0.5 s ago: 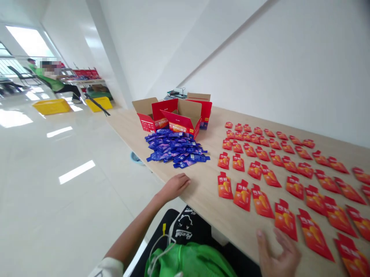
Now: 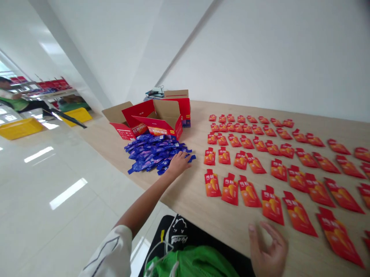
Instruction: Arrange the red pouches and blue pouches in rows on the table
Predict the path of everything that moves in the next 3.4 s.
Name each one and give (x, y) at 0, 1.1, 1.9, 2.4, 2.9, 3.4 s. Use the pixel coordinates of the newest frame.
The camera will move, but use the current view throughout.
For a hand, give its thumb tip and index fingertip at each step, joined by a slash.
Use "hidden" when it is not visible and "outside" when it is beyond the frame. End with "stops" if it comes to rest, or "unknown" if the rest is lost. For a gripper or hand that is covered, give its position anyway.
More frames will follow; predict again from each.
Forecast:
blue pouch: (186, 159) hidden (187, 175) (184, 193) (182, 197) (214, 203)
right hand: (249, 228)/(263, 224) (246, 228)/(251, 224) (245, 230)/(251, 223) (245, 230)/(253, 222) (245, 228)/(252, 221) (228, 221)/(230, 203)

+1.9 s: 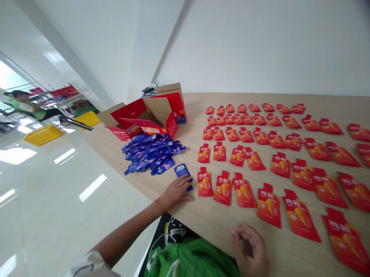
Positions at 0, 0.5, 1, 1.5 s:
blue pouch: (183, 174) (179, 192) (175, 197) (197, 209)
left hand: (192, 202)/(193, 185) (177, 223)/(185, 208) (167, 222)/(177, 214) (186, 205)/(202, 204)
right hand: (234, 234)/(242, 227) (234, 234)/(244, 226) (234, 233)/(243, 224) (210, 229)/(215, 208)

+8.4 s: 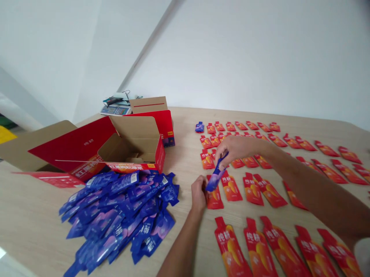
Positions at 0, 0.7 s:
blue pouch: (216, 176) (209, 166)
right hand: (221, 170)/(218, 168) (213, 173)/(208, 163)

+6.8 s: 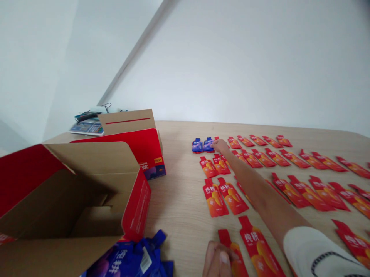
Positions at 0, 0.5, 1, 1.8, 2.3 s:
right hand: (212, 145)/(212, 145) (212, 152)/(212, 149) outside outside (299, 273)/(280, 247)

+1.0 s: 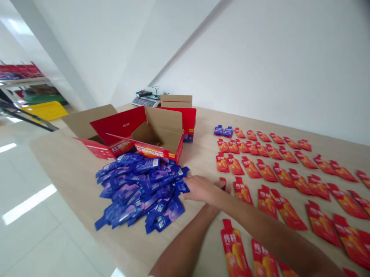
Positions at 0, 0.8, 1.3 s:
blue pouch: (181, 183) (183, 183) (236, 177)
right hand: (183, 197)/(183, 185) (192, 188)/(190, 189) (246, 163)/(245, 163)

